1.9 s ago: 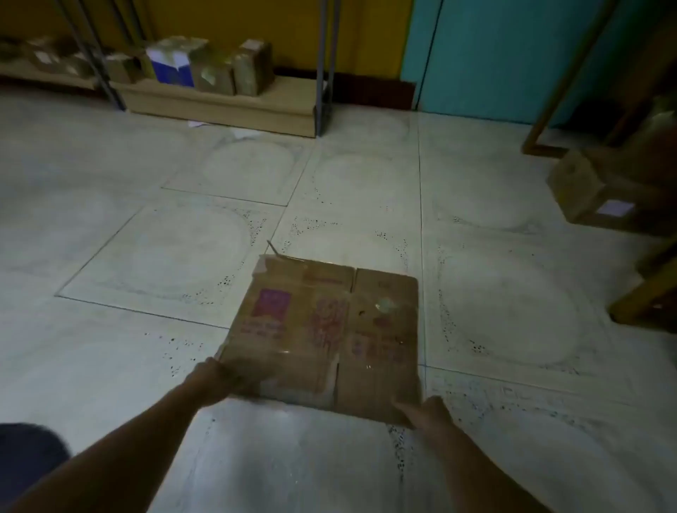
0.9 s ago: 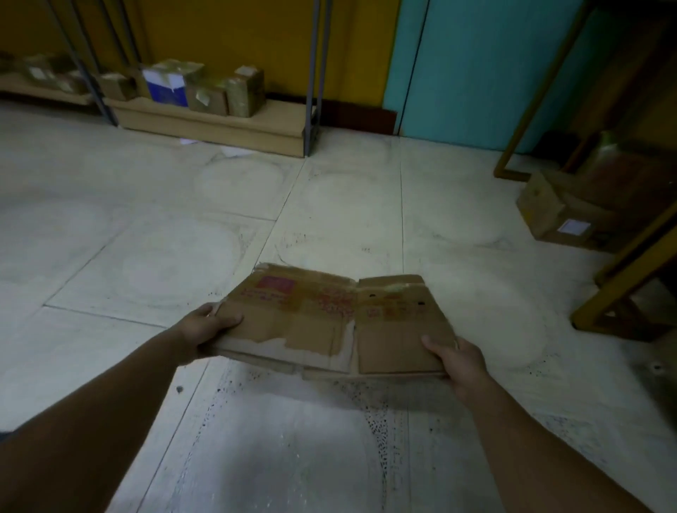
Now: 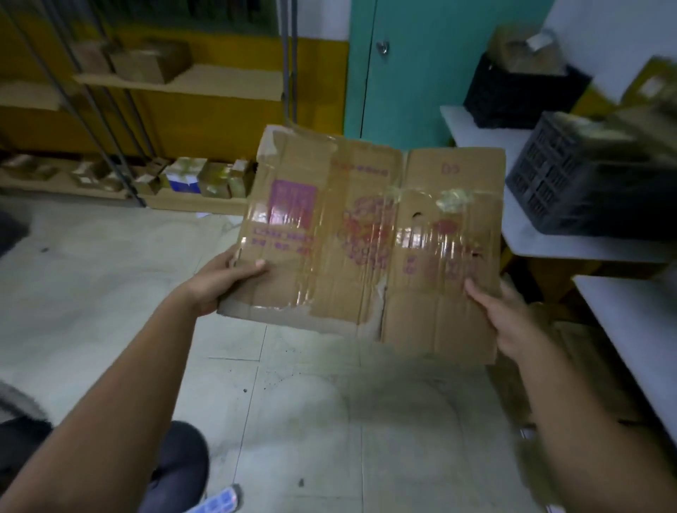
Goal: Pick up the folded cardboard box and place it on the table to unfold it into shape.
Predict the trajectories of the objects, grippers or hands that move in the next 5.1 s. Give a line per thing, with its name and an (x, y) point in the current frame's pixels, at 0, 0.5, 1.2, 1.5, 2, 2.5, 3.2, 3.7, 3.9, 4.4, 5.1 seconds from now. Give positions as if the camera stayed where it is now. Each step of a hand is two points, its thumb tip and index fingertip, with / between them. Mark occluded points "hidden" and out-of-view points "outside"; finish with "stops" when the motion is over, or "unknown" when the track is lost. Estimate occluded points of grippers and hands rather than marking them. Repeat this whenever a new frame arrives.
brown cardboard box with pink print: (365, 241) (528, 325) outside outside hidden hidden hidden hidden hidden hidden hidden
left hand: (268, 267)/(267, 255) (371, 339)/(362, 301) (598, 312)/(605, 292) outside unknown
right hand: (464, 282)/(467, 274) outside/(667, 416) outside outside unknown

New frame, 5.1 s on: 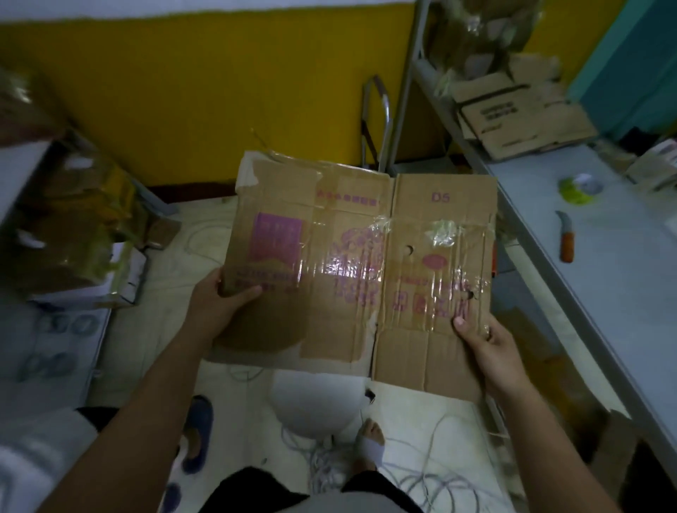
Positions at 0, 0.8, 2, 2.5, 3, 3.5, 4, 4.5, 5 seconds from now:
brown cardboard box with pink print: (358, 275) (431, 192) outside outside outside outside outside outside outside
left hand: (260, 287)/(247, 272) (354, 177)/(351, 164) (644, 211)/(644, 192) (657, 210)/(657, 202) (647, 242)/(646, 234) (655, 257)/(652, 239) (624, 264)/(644, 237) (597, 286)/(623, 288) outside
right hand: (458, 318)/(457, 307) (504, 255)/(508, 251) outside outside outside outside outside (664, 381)/outside outside

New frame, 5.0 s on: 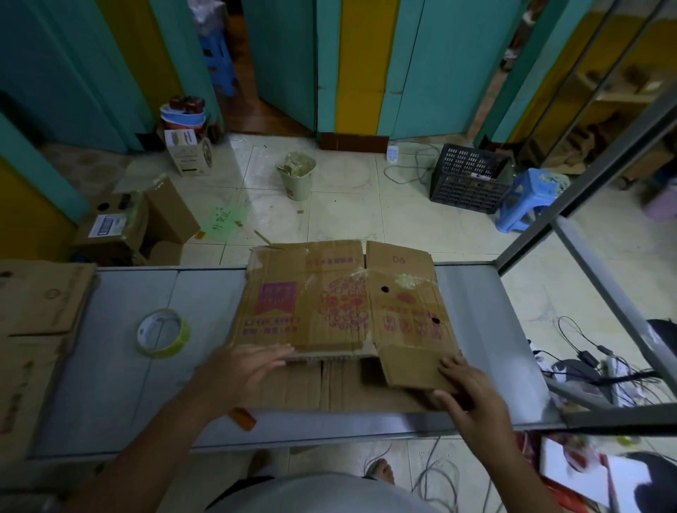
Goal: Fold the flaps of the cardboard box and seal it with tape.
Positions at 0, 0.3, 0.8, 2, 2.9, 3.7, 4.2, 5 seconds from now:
brown cardboard box with pink print: (344, 323) (352, 295) (348, 257) (325, 257) (318, 230) (321, 241) (341, 234) (363, 260)
left hand: (282, 360)/(290, 350) (277, 298)/(287, 279) (254, 283)/(269, 267) (196, 254)/(216, 241) (215, 199)/(237, 198) (225, 202)/(248, 204) (262, 196)/(268, 183) (365, 253)/(330, 196)
right hand: (434, 391)/(441, 369) (470, 309)/(471, 296) (411, 235)/(420, 218) (439, 199)/(436, 170) (351, 285)/(335, 263) (347, 268)/(306, 149) (346, 270)/(300, 239) (448, 181)/(455, 153)

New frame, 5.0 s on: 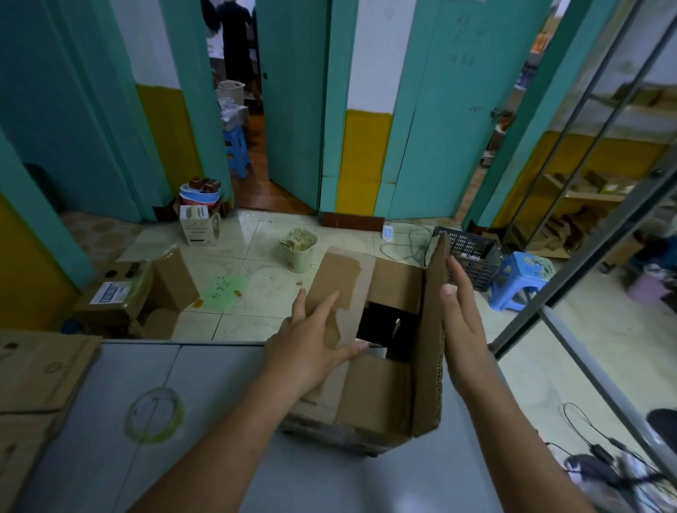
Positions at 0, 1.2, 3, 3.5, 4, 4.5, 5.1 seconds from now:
brown cardboard box with pink print: (368, 349) (349, 298) (348, 401) (337, 404) (328, 413) (338, 411) (348, 414)
left hand: (370, 342)/(339, 287) (323, 373)/(296, 339) (257, 416)/(257, 399) (283, 379)/(279, 325) (270, 380)/(270, 332) (310, 374)/(303, 333) (357, 419)/(338, 365)
right hand: (443, 284)/(446, 259) (371, 378)/(388, 354) (425, 389)/(420, 375) (353, 331)/(355, 294) (339, 439)/(333, 344) (331, 365)/(329, 344) (365, 385)/(373, 351)

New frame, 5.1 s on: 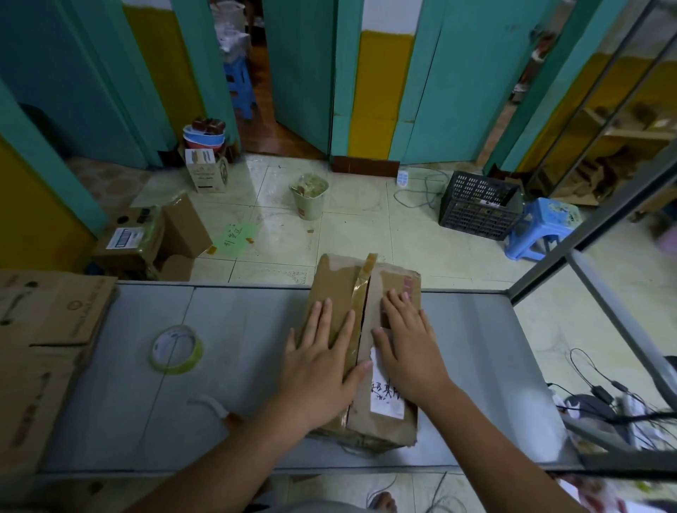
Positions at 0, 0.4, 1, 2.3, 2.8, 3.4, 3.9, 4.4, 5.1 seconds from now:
brown cardboard box with pink print: (362, 351) (360, 351) (338, 360) (350, 388) stops
yellow-green tape roll: (176, 349) (176, 349) (176, 349) (312, 271) (328, 288) (345, 289) (346, 288) (336, 288) (344, 302)
left hand: (371, 357)/(351, 305) (371, 355)/(350, 304) (227, 340)/(217, 322) (301, 303)/(312, 284) (334, 317)/(340, 296) (321, 330)/(323, 320) (352, 356)/(355, 321) (325, 310)/(360, 287) (332, 346)/(352, 351)
right hand: (379, 325)/(387, 293) (378, 323)/(383, 295) (331, 315)/(336, 282) (323, 295)/(334, 248) (334, 317)/(337, 285) (348, 331)/(351, 240) (334, 345)/(349, 245) (330, 328)/(349, 260) (360, 289)/(355, 235)

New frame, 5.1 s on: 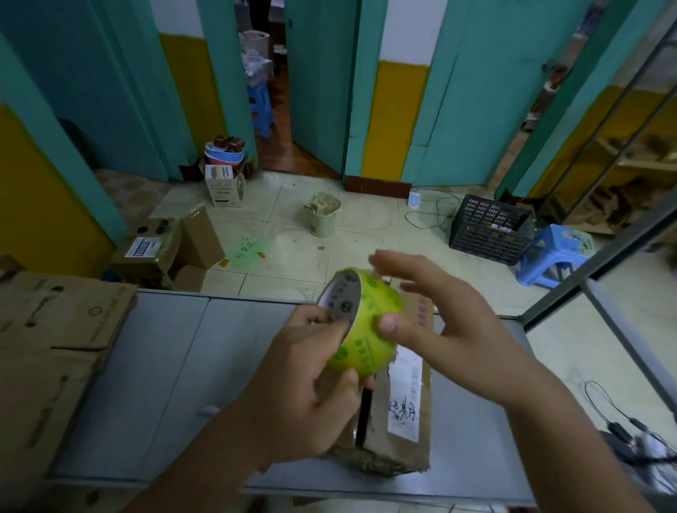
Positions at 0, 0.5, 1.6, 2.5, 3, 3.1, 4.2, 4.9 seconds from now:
yellow-green tape roll: (360, 320) (343, 315) (352, 336) (368, 337) (342, 338) (340, 336) (333, 327) (330, 333)
left hand: (352, 363)/(371, 369) (356, 348)/(362, 358) (382, 387)/(377, 383) (376, 391)/(362, 389) (367, 389)/(369, 374) (369, 387)/(373, 363) (375, 356)/(355, 352) (369, 367)/(346, 366)
right hand: (382, 308)/(377, 257) (366, 316)/(371, 273) (351, 322)/(361, 304) (365, 387)/(371, 286) (366, 338)/(371, 324) (374, 324)/(367, 313) (368, 314)/(362, 312) (361, 318)/(358, 320)

